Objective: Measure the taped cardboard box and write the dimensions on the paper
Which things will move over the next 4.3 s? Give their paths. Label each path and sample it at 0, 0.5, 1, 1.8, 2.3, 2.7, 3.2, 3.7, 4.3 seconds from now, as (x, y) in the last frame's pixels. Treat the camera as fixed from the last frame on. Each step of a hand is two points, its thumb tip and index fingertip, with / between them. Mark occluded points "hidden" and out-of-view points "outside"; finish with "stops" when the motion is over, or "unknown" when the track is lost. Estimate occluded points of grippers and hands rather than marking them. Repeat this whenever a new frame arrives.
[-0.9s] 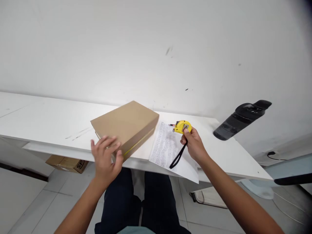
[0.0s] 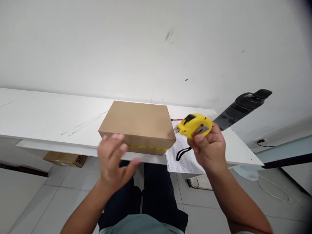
brown cardboard box with yellow tape: (138, 127) (138, 127) (138, 127) (138, 127) (138, 127) (138, 127) (138, 125) (118, 117) (104, 113)
yellow tape measure: (195, 126) (179, 148) (188, 126) (188, 131) (187, 127) (183, 154) (188, 152) (202, 145) (225, 129)
sheet of paper with handwriting: (184, 150) (184, 150) (184, 150) (184, 150) (184, 150) (184, 150) (184, 150) (184, 150) (179, 146)
left hand: (137, 155)/(126, 144) (119, 155)/(127, 160) (97, 133)/(99, 127) (98, 138)/(97, 128) (96, 133)/(89, 121) (153, 165)/(155, 168) (178, 157)/(169, 134) (147, 133)/(140, 119) (175, 156)/(171, 145)
right hand: (193, 136)/(198, 127) (182, 156)/(187, 138) (189, 133)/(193, 119) (187, 138)/(194, 123) (189, 132)/(192, 119) (187, 161)/(186, 142) (191, 156)/(188, 147) (204, 147)/(202, 145) (223, 131)/(232, 127)

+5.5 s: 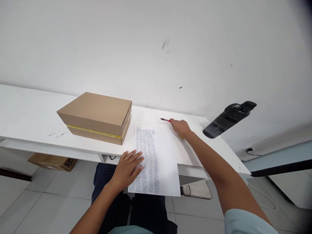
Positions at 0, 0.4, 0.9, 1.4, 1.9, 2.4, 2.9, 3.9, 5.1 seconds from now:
yellow tape measure: (183, 136) (183, 136) (183, 136) (183, 136) (183, 136) (183, 136) (183, 136) (183, 136) (137, 163)
red and black pen: (168, 120) (168, 130) (166, 128) (167, 129) (167, 129) (168, 129) (168, 129) hidden (161, 132)
left hand: (141, 167)/(144, 158) (141, 166)/(145, 158) (141, 164)/(145, 158) (141, 164)/(145, 157) (141, 164)/(145, 157) (141, 164)/(145, 158) (141, 164)/(145, 158) (142, 164)/(146, 157) (127, 172)/(130, 168)
right hand: (170, 123)/(170, 122) (158, 126)/(156, 129) (157, 127)/(161, 134) (158, 127)/(161, 134) stops

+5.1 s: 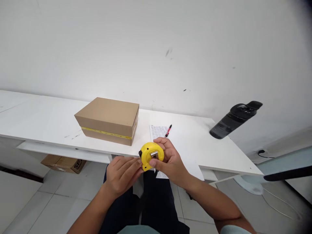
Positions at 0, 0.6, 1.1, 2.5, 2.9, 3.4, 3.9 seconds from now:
brown cardboard box with yellow tape: (109, 121) (109, 121) (109, 121) (118, 121) (128, 126) stops
yellow tape measure: (152, 155) (161, 119) (144, 119) (186, 137) (177, 134) (145, 155) (163, 121)
left hand: (140, 166)/(144, 161) (74, 107)/(71, 105) (76, 120)/(80, 112) (150, 127)/(142, 116) (123, 142)/(129, 129) (132, 168)/(139, 163) (90, 135)/(93, 128)
right hand: (146, 164)/(150, 144) (157, 124)/(163, 114) (140, 122)/(142, 111) (187, 136)/(189, 128) (182, 132)/(178, 127) (144, 163)/(144, 142) (165, 123)/(163, 111)

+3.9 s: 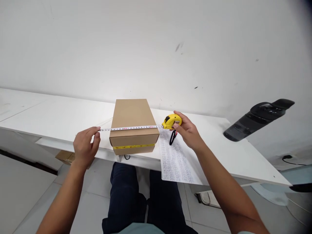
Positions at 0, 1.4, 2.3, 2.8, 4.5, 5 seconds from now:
brown cardboard box with yellow tape: (134, 127) (134, 127) (123, 125) (124, 119) stops
yellow tape measure: (172, 122) (163, 157) (148, 146) (134, 148) (166, 143) (174, 161)
left hand: (98, 134)/(101, 127) (132, 154)/(130, 139) (112, 159)/(107, 149) (111, 161)/(115, 161) unknown
right hand: (174, 123)/(173, 111) (165, 157)/(165, 135) (153, 148)/(145, 132) (143, 148)/(134, 128) (164, 150)/(164, 128) (183, 154)/(175, 148)

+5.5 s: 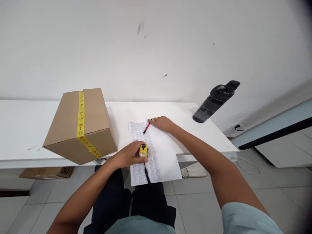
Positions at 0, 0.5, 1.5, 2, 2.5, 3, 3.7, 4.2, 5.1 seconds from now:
yellow tape measure: (143, 151) (139, 151) (140, 150) (141, 150) (141, 149) (141, 149) (140, 151) (120, 188) (109, 165)
red and black pen: (147, 127) (158, 122) (158, 123) (158, 123) (158, 123) (159, 122) (154, 127) (138, 136) (138, 136)
left hand: (148, 159)/(147, 147) (144, 160)/(142, 147) (146, 158)/(143, 145) (146, 158)/(143, 145) (146, 159)/(143, 146) (146, 159)/(143, 146) (147, 162)/(142, 146) (132, 188)/(116, 180) (57, 191)/(52, 197)
right hand: (157, 123)/(151, 121) (149, 118)/(148, 119) (147, 123)/(151, 128) (147, 123)/(151, 128) (147, 123)/(152, 128) (148, 122)/(152, 128) (149, 124)/(153, 129) (146, 131)/(144, 124) (105, 175)/(110, 151)

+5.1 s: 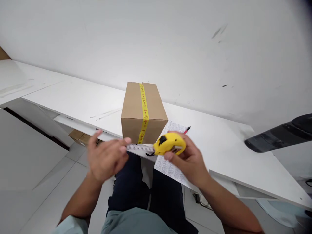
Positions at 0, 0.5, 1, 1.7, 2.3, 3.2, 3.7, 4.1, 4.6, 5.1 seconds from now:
yellow tape measure: (170, 144) (182, 109) (179, 109) (183, 144) (190, 149) (227, 138) (188, 147) (203, 118) stops
left hand: (123, 148)/(128, 149) (107, 117)/(109, 112) (122, 122)/(123, 112) (143, 151)/(147, 153) (175, 122)/(172, 111) (123, 124)/(127, 114) (130, 139)/(135, 145) (102, 108)/(101, 104) (109, 114)/(108, 105) (110, 113)/(107, 106)
right hand: (164, 152)/(168, 134) (177, 113)/(182, 101) (175, 116)/(181, 101) (182, 156)/(184, 142) (190, 153)/(185, 145) (223, 144)/(219, 133) (186, 157)/(188, 139) (199, 122)/(206, 106) (196, 122)/(202, 106) (197, 122)/(201, 107)

